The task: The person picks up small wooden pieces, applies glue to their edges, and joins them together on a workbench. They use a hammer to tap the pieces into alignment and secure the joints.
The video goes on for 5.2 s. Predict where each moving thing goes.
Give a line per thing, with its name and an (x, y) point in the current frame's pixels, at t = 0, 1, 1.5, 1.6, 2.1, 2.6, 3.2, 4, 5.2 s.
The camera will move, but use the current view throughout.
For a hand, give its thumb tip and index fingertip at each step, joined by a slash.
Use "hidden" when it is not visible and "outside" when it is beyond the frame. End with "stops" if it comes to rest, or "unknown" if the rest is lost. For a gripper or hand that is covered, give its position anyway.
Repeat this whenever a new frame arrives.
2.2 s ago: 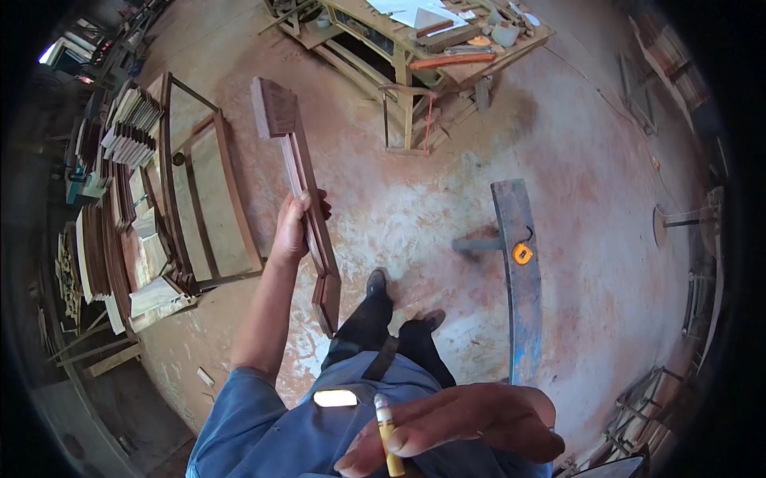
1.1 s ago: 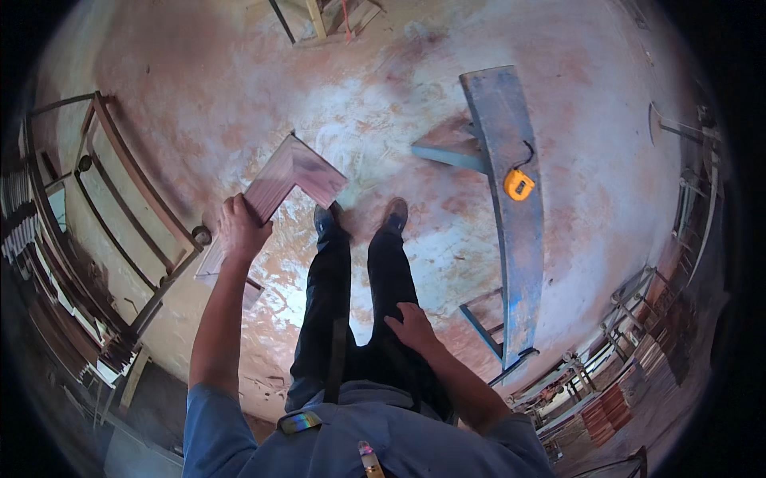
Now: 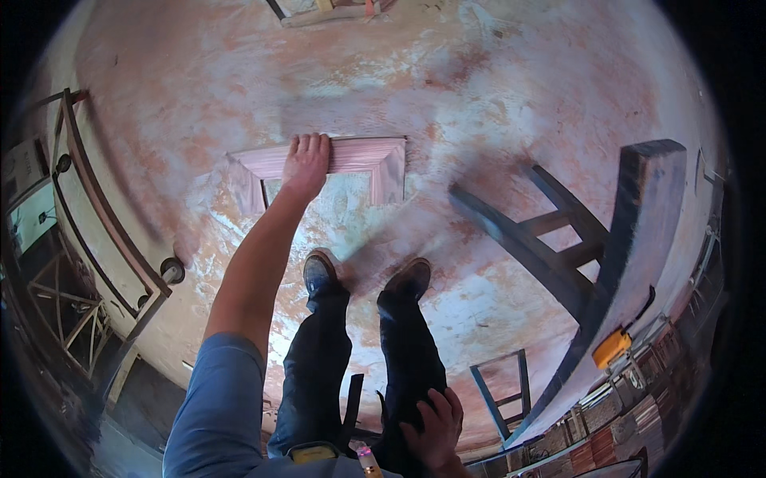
U-shaped wooden frame assembly: (318, 157) (336, 117) (341, 106) (343, 105) (336, 94) (336, 94) (336, 94) (336, 94) hidden
mitered wooden boards: (87, 432) (87, 432) (87, 432) (87, 432) (87, 432) (87, 432) (87, 432) (88, 422) outside
left hand: (318, 159)/(322, 136) (337, 116)/(344, 97) (340, 105)/(347, 87) (344, 104)/(350, 87) (356, 266)/(353, 240) (321, 442)/(318, 427) (147, 440)/(147, 424) (79, 410)/(99, 428) outside
right hand: (405, 424)/(421, 405) (418, 405)/(442, 384) (422, 396)/(447, 375) (423, 396)/(447, 375) (410, 407)/(426, 389) (428, 406)/(437, 391) outside/(333, 474) (46, 181)/(52, 183) (145, 453)/(147, 450)

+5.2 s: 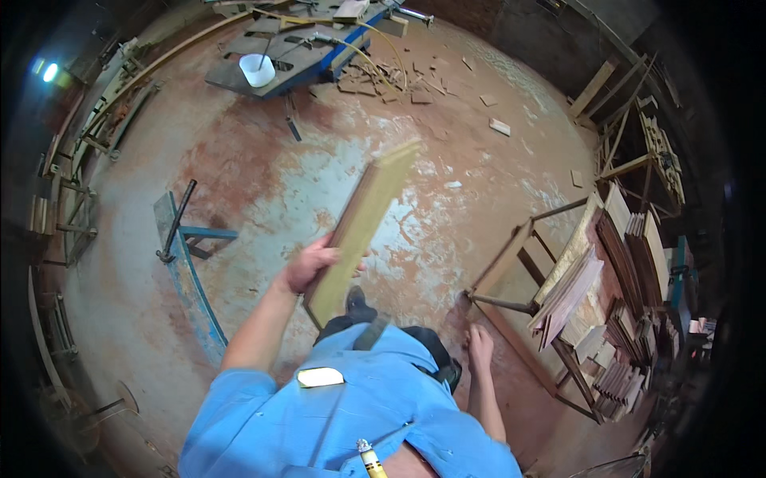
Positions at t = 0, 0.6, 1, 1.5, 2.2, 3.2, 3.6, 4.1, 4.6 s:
mitered wooden boards: (360, 229) (252, 188) (248, 146) (227, 139) (226, 123) (229, 106) (232, 108) (235, 117) (228, 119)
dark-handled glue brush: (264, 55) (264, 55) (264, 55) (264, 55) (262, 51) (269, 33) (253, 38) (251, 43) (256, 66)
left hand: (342, 254)/(358, 234) (234, 223)/(263, 207) (239, 181)/(259, 174) (234, 166)/(227, 161) (236, 150)/(221, 146) (244, 132)/(219, 122) (246, 137)/(220, 125) (246, 146)/(222, 132) (242, 148)/(217, 138)
right hand: (475, 325)/(467, 332) (296, 174)/(304, 128) (292, 114)/(295, 89) (291, 41)/(296, 45) (260, 44)/(263, 51) (271, 21)/(273, 26) (252, 29)/(258, 35) (251, 39)/(254, 43) (259, 63)/(256, 61)

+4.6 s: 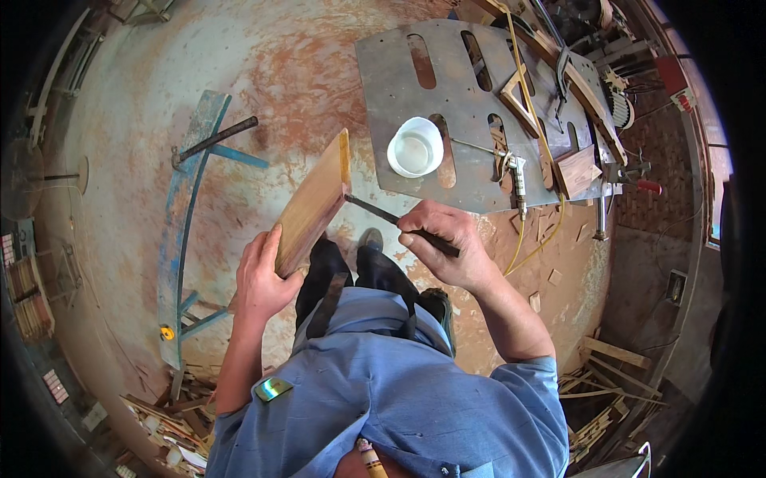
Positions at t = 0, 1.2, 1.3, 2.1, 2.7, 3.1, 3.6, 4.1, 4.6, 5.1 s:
mitered wooden boards: (309, 213) (320, 238) (321, 240) (311, 230) (309, 238) (314, 239) (311, 241) (302, 240) (309, 245) (306, 249)
dark-handled glue brush: (400, 222) (439, 157) (441, 158) (416, 215) (413, 200) (425, 198) (472, 148) (464, 156) (442, 171) (432, 173)
right hand: (404, 239)/(404, 229) (454, 145)/(446, 156) (461, 146)/(451, 157) (436, 210)/(428, 217) (444, 200)/(430, 201) (452, 185)/(440, 195) (481, 149)/(474, 152) (477, 149)/(469, 155) (478, 156)/(463, 164) (440, 177)/(435, 177)

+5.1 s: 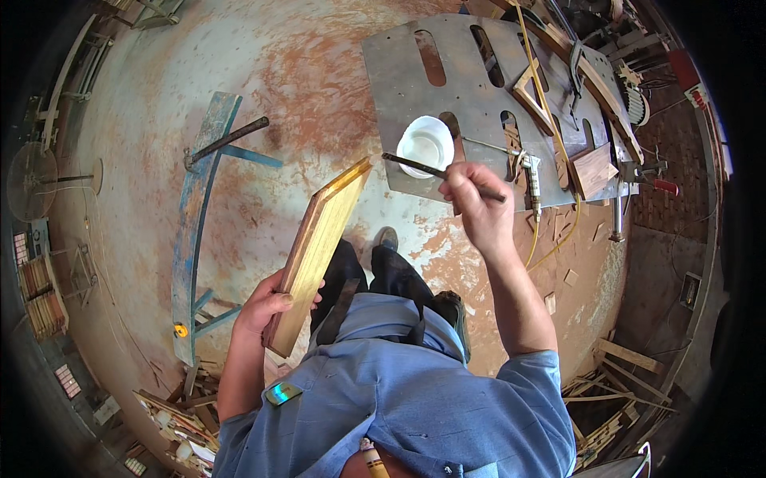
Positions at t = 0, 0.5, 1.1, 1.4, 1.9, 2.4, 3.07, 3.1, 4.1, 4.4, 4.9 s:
mitered wooden boards: (314, 252) (314, 252) (313, 251) (309, 255) (307, 258) (292, 249) (254, 214) stops
dark-handled glue brush: (440, 174) (394, 230) (419, 197) (452, 167) (433, 184) (473, 154) (469, 158) (468, 161) (436, 188) (405, 232) (438, 183)
left hand: (288, 302)/(311, 267) (297, 295)/(313, 263) (293, 302)/(311, 267) (281, 308)/(307, 274) (281, 311)/(306, 276) (271, 311)/(285, 271) (224, 231)/(232, 194) (227, 229)/(234, 195) (252, 235)/(243, 196) (261, 226)/(247, 194) (244, 236)/(236, 199)
right hand: (449, 179)/(444, 179) (396, 251)/(398, 239) (443, 185)/(428, 197) (475, 160)/(461, 167) (458, 176)/(444, 183) (491, 153)/(480, 156) (480, 152)/(472, 158) (482, 151)/(472, 160) (440, 198)/(439, 194) (409, 249)/(409, 241) (456, 175)/(443, 184)

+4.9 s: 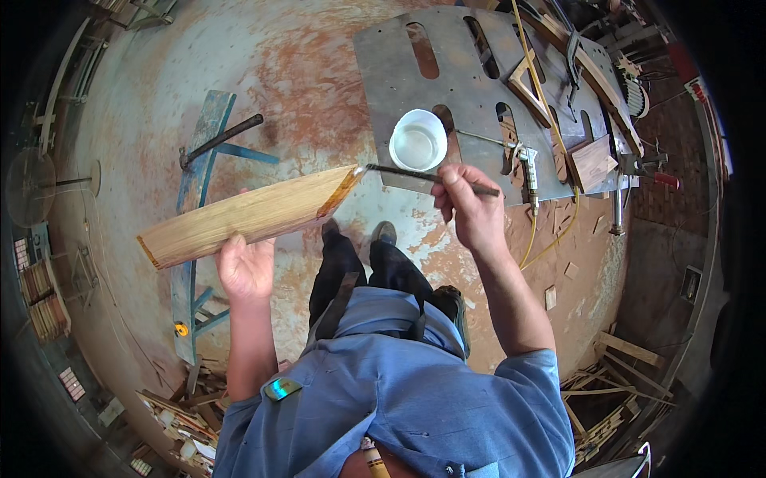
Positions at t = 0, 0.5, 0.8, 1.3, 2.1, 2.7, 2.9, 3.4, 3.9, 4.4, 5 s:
mitered wooden boards: (249, 216) (249, 214) (263, 216) (269, 216) (274, 219) (272, 223) (273, 222) (272, 218) (274, 220) (275, 217) (279, 214)
dark-handled glue brush: (430, 178) (395, 230) (409, 209) (399, 218) (405, 218) (370, 252) (366, 257) (422, 208) (375, 238) (402, 215) (396, 214)
left hand: (236, 236)/(227, 199) (244, 226)/(236, 199) (243, 222)/(247, 207) (240, 224)/(249, 214) (238, 226)/(260, 213) (242, 227)/(261, 217) (243, 226)/(264, 217) (232, 227)/(254, 216) (241, 224)/(259, 217) (241, 222)/(263, 215) (242, 219)/(264, 212)
right hand: (448, 170)/(435, 179) (411, 237)/(408, 235) (444, 211)/(425, 208) (428, 222)/(413, 215) (427, 220)/(412, 215) (377, 270)/(377, 261) (375, 275)/(373, 264) (435, 214)/(424, 206) (378, 260)/(378, 247) (416, 221)/(404, 213) (411, 217)/(398, 212)

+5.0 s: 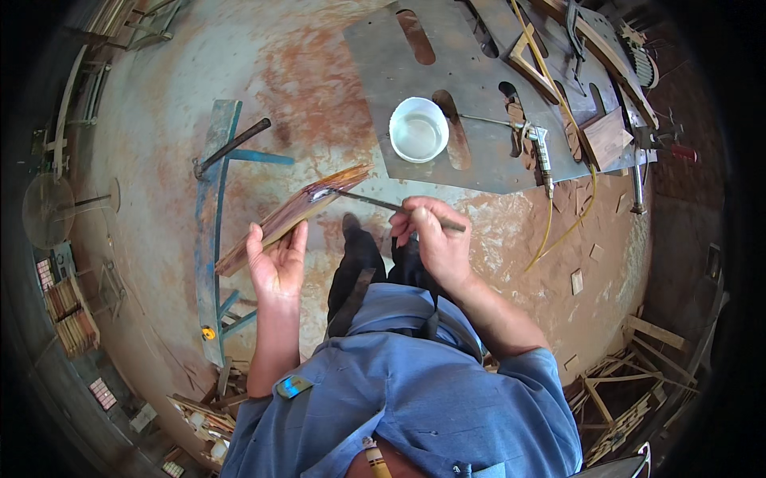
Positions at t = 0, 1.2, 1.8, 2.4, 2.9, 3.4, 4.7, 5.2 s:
mitered wooden boards: (287, 215) (279, 221) (254, 240) (206, 247) (213, 254) (213, 242) outside hidden
dark-handled glue brush: (396, 208) (432, 183) (446, 140) (443, 136) (443, 136) hidden hidden hidden
left hand: (251, 223)/(274, 214) (241, 230)/(264, 220) (241, 241)/(247, 235) (231, 262)/(207, 263) (219, 262)/(202, 254) (217, 246)/(203, 239) outside outside
right hand: (415, 209)/(402, 205) (458, 189)/(447, 182) (472, 128)/(467, 125) (533, 159)/(510, 152) (353, 234)/(357, 236) (275, 231)/(286, 233) (257, 390)/(262, 387) (292, 439)/(294, 434)

